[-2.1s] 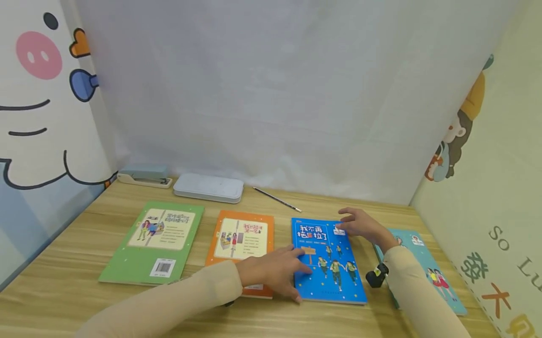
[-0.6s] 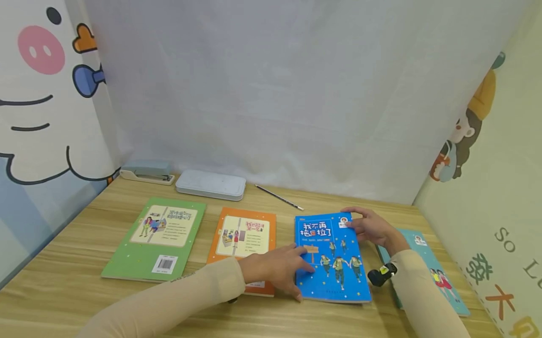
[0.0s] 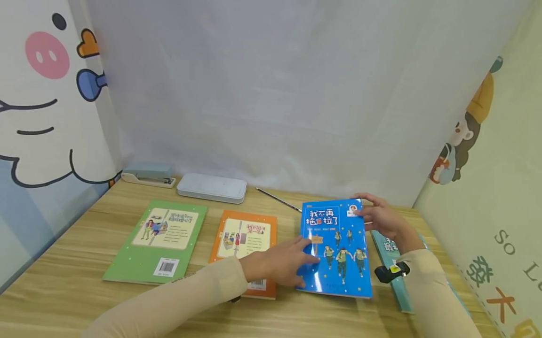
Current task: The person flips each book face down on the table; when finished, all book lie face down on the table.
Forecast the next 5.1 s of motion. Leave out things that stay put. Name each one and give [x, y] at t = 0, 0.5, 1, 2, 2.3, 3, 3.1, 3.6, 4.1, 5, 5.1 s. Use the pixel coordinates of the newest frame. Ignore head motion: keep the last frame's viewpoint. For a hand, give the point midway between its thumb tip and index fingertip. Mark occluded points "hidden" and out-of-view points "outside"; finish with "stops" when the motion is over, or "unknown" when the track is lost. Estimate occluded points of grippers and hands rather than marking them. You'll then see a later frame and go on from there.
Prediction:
blue book: [335, 246] [336, 232] [332, 220] [330, 208] [329, 205] [334, 194] [336, 192] [332, 193] [326, 194] [321, 200] [320, 201]
left hand: [308, 267] [315, 249] [335, 239] [335, 232] [332, 227] [317, 213] [315, 211] [310, 209] [305, 200] [299, 199] [298, 198]
right hand: [344, 202] [350, 187] [351, 179] [349, 178] [349, 177] [345, 172] [343, 171] [339, 165] [351, 164] [347, 174] [344, 177]

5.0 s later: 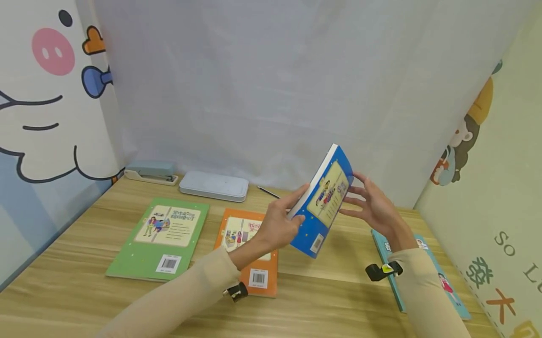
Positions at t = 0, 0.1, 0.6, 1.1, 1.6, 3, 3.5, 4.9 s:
blue book: [323, 199] [322, 200] [320, 205] [322, 213] [327, 224] [329, 256] stops
left hand: [301, 198] [300, 197] [296, 196] [297, 201] [301, 213] [305, 251] [304, 252] [363, 264]
right hand: [348, 174] [345, 177] [339, 188] [342, 193] [345, 198] [341, 227] [342, 229] [401, 233]

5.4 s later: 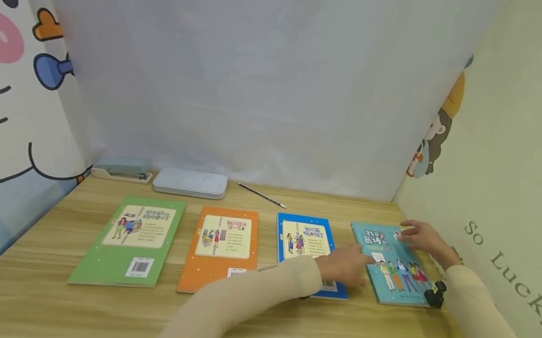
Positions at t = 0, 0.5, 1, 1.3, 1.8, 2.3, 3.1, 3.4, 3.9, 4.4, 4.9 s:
teal book: [393, 263] [393, 263] [393, 263] [393, 263] [393, 263] [393, 263] [396, 261] [399, 261] [402, 260] [404, 256] [401, 244]
left hand: [364, 268] [376, 281] [377, 284] [378, 285] [378, 285] [378, 284] [378, 285] [377, 285] [377, 286] [378, 282] [373, 270]
right hand: [389, 227] [385, 226] [383, 225] [382, 223] [380, 219] [384, 215] [390, 222] [391, 221] [395, 219] [400, 213] [402, 201]

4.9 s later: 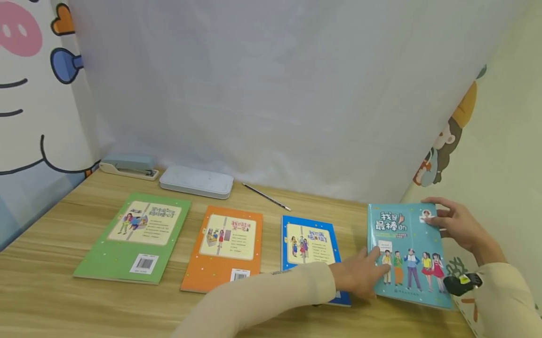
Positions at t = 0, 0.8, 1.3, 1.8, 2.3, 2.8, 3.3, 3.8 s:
teal book: [407, 252] [402, 238] [399, 230] [392, 221] [390, 218] [391, 219] [396, 212] [403, 203]
left hand: [376, 277] [372, 255] [386, 259] [395, 260] [395, 244] [387, 237] [380, 227] [373, 213]
right hand: [408, 208] [416, 199] [421, 198] [419, 197] [418, 200] [413, 199] [412, 193] [429, 186]

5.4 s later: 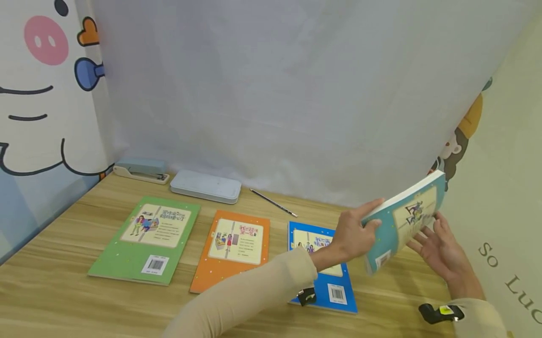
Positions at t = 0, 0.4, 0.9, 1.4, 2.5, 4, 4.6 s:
teal book: [406, 220] [401, 224] [400, 228] [394, 233] [388, 235] [389, 238] [389, 245]
left hand: [372, 207] [369, 205] [372, 211] [377, 206] [363, 204] [360, 215] [360, 231]

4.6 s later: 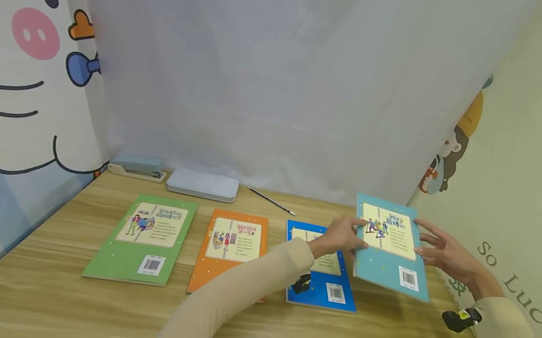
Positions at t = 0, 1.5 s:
teal book: [389, 244] [394, 272]
left hand: [359, 231] [367, 260]
right hand: [403, 228] [401, 256]

